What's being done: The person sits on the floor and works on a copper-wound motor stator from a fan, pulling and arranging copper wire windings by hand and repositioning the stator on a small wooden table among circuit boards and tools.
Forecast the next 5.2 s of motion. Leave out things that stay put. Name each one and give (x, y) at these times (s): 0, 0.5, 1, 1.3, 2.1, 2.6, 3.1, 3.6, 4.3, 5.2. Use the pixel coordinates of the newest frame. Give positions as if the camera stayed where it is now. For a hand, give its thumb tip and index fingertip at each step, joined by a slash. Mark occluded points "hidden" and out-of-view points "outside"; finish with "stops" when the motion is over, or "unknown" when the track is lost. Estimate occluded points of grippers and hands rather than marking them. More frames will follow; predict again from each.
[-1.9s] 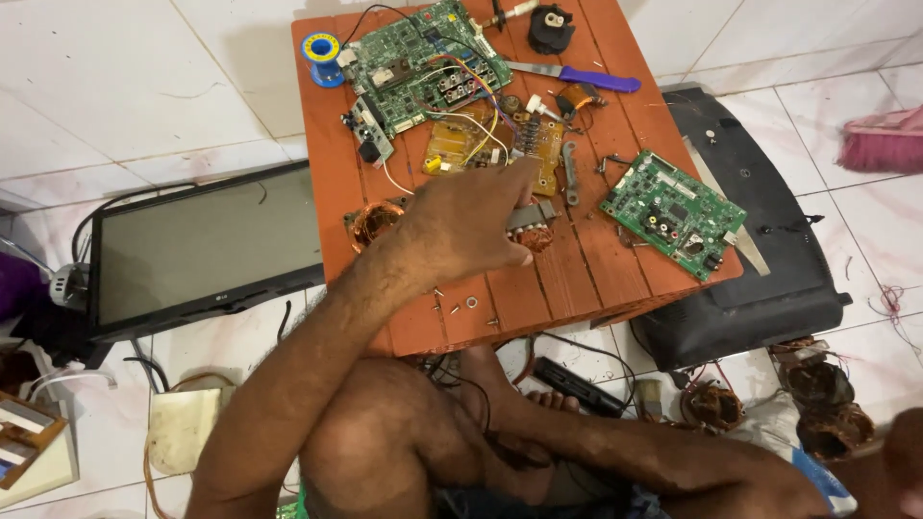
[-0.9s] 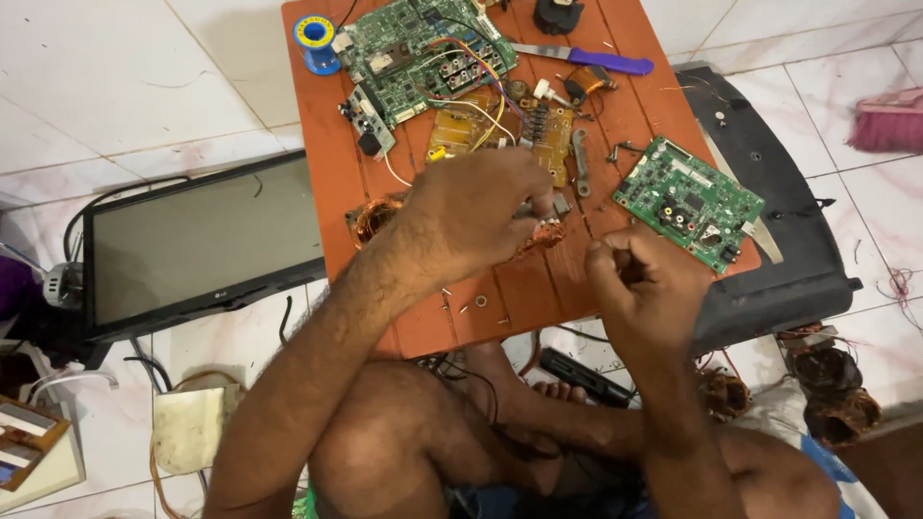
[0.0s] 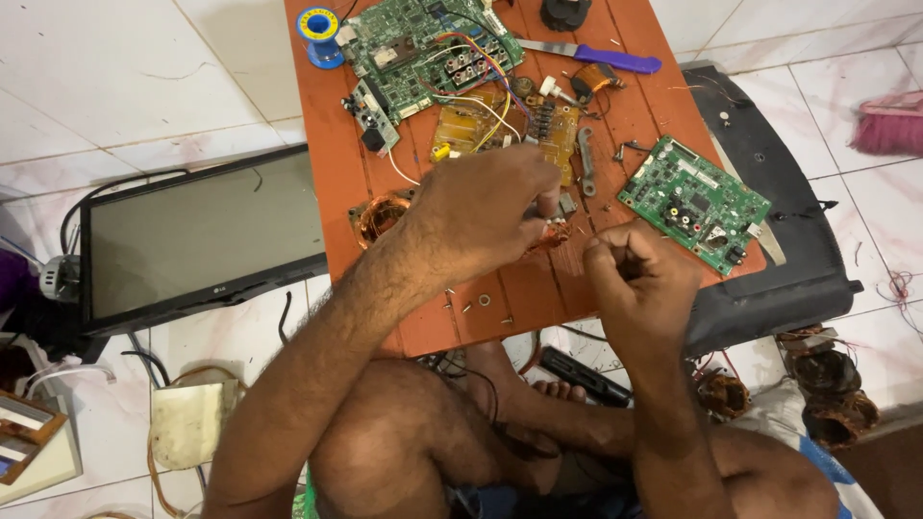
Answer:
copper-wound motor stator: (549, 223) (550, 224) (555, 222) (554, 219) (552, 225) (552, 225) (552, 225) (549, 228) (536, 235) (543, 241)
thin copper wire strand: (580, 235) (569, 246) (564, 235) (562, 234) (594, 184) hidden hidden hidden hidden (723, 341)
left hand: (535, 226)/(531, 216) (536, 225)/(536, 215) (548, 226)/(538, 213) (540, 232)/(525, 211) (583, 185)/(567, 183) (541, 205)/(586, 218) (534, 271)/(579, 176) (548, 214)/(575, 181) (536, 213)/(547, 200) (537, 218)/(551, 198)
right hand: (596, 247)/(590, 259) (590, 256)/(578, 263) (580, 243)/(578, 270) (568, 241)/(569, 260) (571, 209)/(550, 203) outside outside outside outside (866, 372)/(866, 339)

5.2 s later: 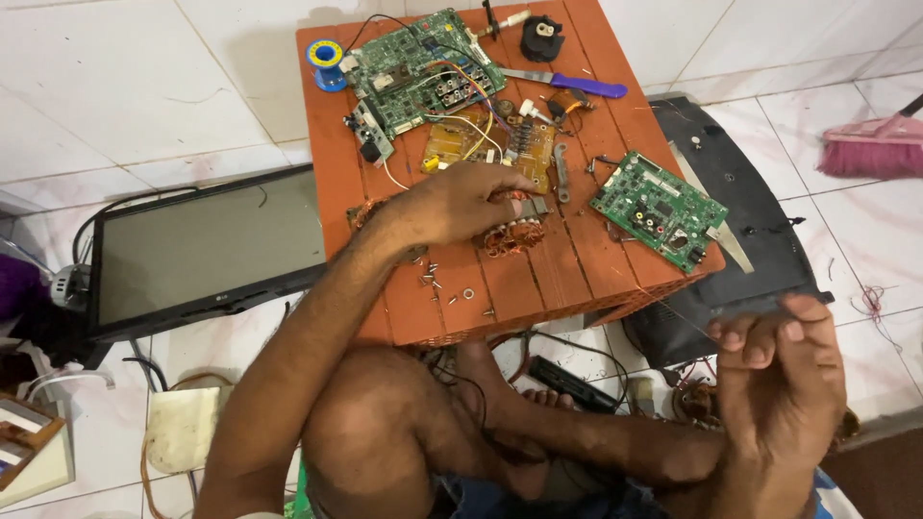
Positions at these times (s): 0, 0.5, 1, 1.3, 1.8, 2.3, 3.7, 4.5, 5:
copper-wound motor stator: (513, 223) (516, 227) (530, 223) (526, 224) (524, 226) (525, 214) (519, 207) (516, 201) (517, 199)
thin copper wire strand: (675, 313) (674, 325) (678, 324) (678, 333) (554, 266) hidden hidden hidden (557, 297)
left hand: (512, 210)/(526, 196) (506, 205)/(511, 202) (508, 243)/(497, 241) (503, 239)/(492, 238) (501, 234)/(543, 188) (514, 216)/(529, 165) (495, 197)/(514, 169) (503, 216)/(507, 208) (505, 218)/(505, 219)
right hand: (792, 330)/(791, 301) (788, 348)/(783, 334) (820, 358)/(815, 350) (818, 367)/(812, 361) (755, 395)/(751, 383) (713, 397)/(703, 389) (680, 384)/(675, 377) (674, 378)/(672, 372) (598, 340)/(603, 328)

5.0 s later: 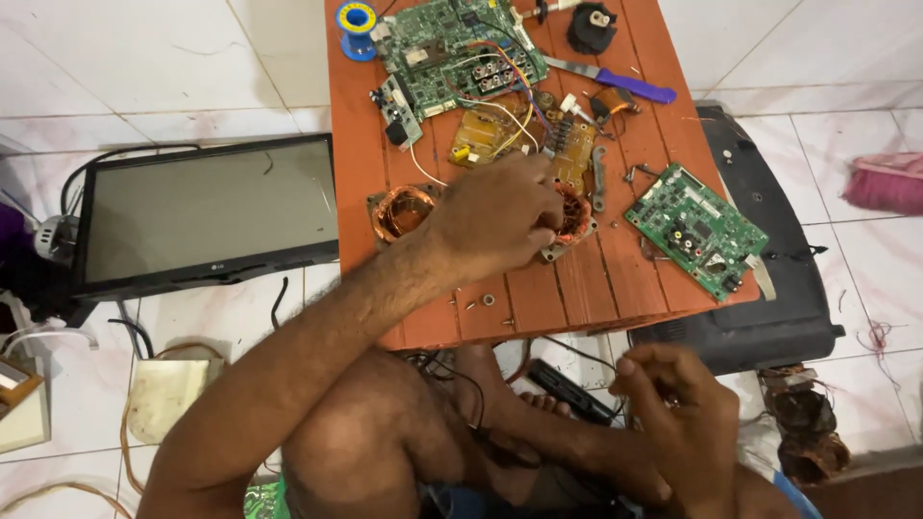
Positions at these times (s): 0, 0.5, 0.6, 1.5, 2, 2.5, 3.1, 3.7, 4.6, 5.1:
copper-wound motor stator: (565, 216) (565, 222) (564, 224) (573, 230) (577, 225) (575, 221) (571, 220) (572, 220) (590, 216) (575, 217)
thin copper wire strand: (584, 317) (568, 269) (564, 271) (591, 269) (586, 270) (573, 263) (566, 263) (565, 255) hidden hidden
left hand: (540, 229)/(539, 229) (544, 240)/(558, 206) (543, 239)/(560, 205) (582, 238)/(571, 235) (566, 223)/(561, 222) (563, 220)/(562, 213) (556, 218)/(556, 215) (555, 220)/(552, 218) (600, 180)/(609, 169) (535, 210)/(558, 191)
right hand: (624, 369)/(630, 357) (580, 282)/(580, 282) (575, 280)/(576, 282) (599, 298)/(598, 293) (594, 302)/(589, 304) (587, 288)/(577, 291) (584, 283)/(577, 281) (578, 272)/(579, 270) (669, 253)/(643, 242) (766, 306)/(731, 283)

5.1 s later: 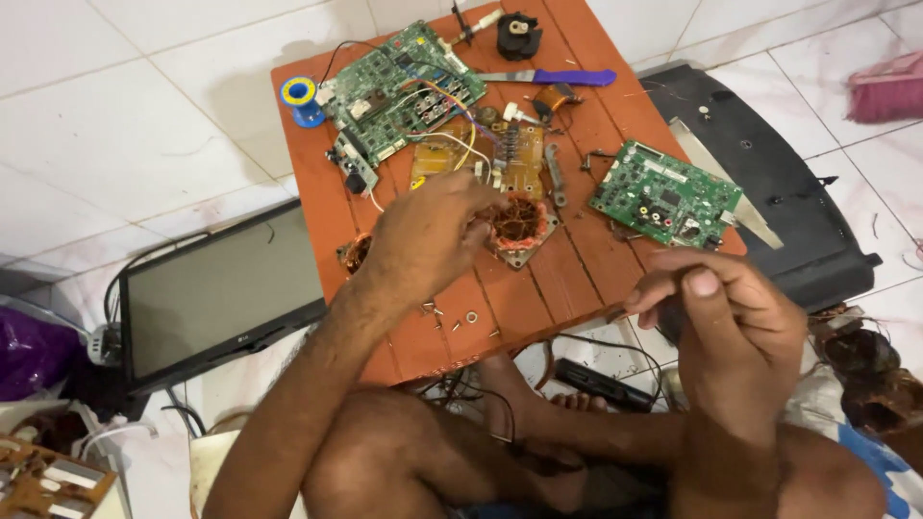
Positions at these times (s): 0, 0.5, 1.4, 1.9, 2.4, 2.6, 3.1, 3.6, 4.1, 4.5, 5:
copper-wound motor stator: (519, 226) (518, 223) (508, 225) (510, 228) (513, 225) (510, 230) (514, 239) (514, 234) (515, 238) (520, 243) (531, 248)
left hand: (479, 229)/(496, 207) (497, 250)/(505, 232) (503, 263)/(510, 180) (493, 263)/(509, 199) (524, 265)/(494, 178) (512, 265)/(498, 179) (506, 271)/(490, 229) (505, 273)/(489, 245) (507, 276)/(490, 249) (529, 263)/(520, 242) (525, 260)/(519, 254)
right hand: (699, 275)/(665, 259) (751, 316)/(710, 302) (573, 364)/(539, 344) (583, 368)/(559, 364) (579, 370)/(552, 363) (589, 365)/(566, 356) (593, 371)/(572, 366) (591, 370)/(568, 368) (593, 368)/(572, 366) (600, 362)/(588, 353) (647, 216)/(645, 216)

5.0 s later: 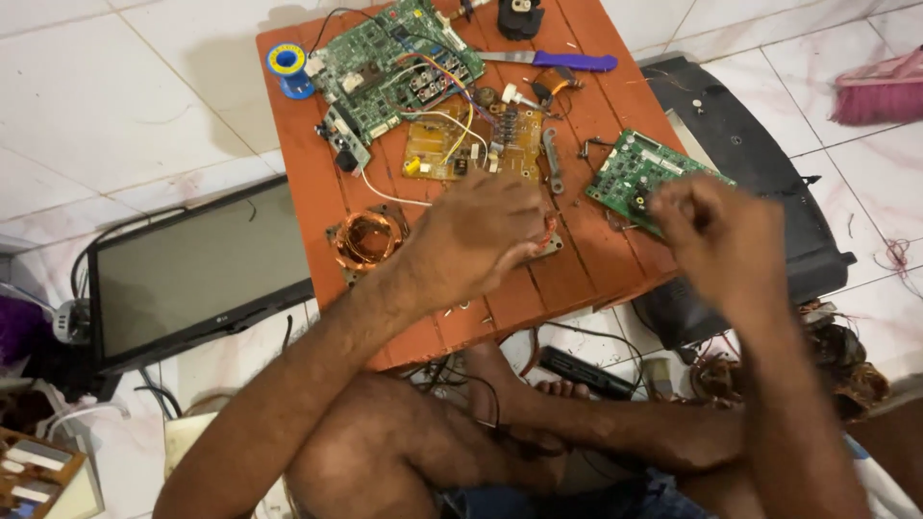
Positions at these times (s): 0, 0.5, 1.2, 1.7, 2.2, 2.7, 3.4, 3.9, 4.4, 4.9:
left hand: (534, 246)/(529, 240) (529, 261)/(539, 247) (503, 511)/(514, 488) (549, 266)/(550, 245) (525, 247)/(519, 238) (535, 249)/(525, 243) (519, 243)/(531, 244) (534, 240)/(536, 229) (534, 261)/(539, 239) (544, 264)/(524, 243)
right hand: (658, 206)/(657, 205) (447, 183)/(456, 178) (413, 323)/(425, 312) (434, 362)/(414, 341) (579, 365)/(586, 321) (619, 167)/(623, 175) (463, 176)/(466, 178) (455, 211)/(457, 197) (465, 304)/(468, 313) (484, 334)/(478, 328)

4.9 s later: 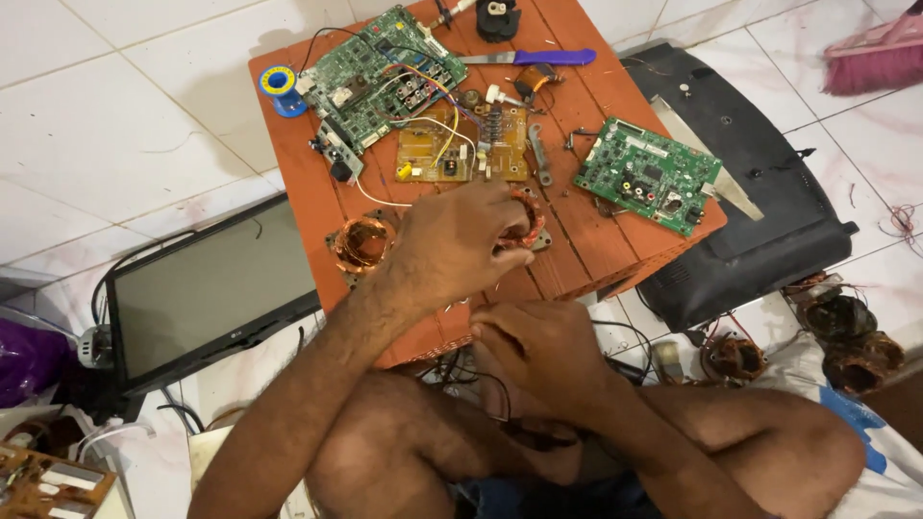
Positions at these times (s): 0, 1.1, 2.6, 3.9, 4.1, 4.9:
copper-wound motor stator: (521, 221) (517, 224) (540, 227) (538, 234) (541, 234) (510, 237)
thin copper wire strand: hidden hidden (643, 266) (655, 246) (660, 246) hidden
left hand: (532, 253)/(511, 235) (507, 235)/(494, 225) (557, 262)/(523, 191) (563, 269)/(527, 198) (549, 273)/(549, 200) (490, 277)/(510, 206)
right hand: (477, 324)/(472, 319) (619, 178)/(639, 183) (685, 288)/(685, 269) (691, 264)/(692, 245) (698, 264)/(700, 247) (635, 382)/(631, 354)

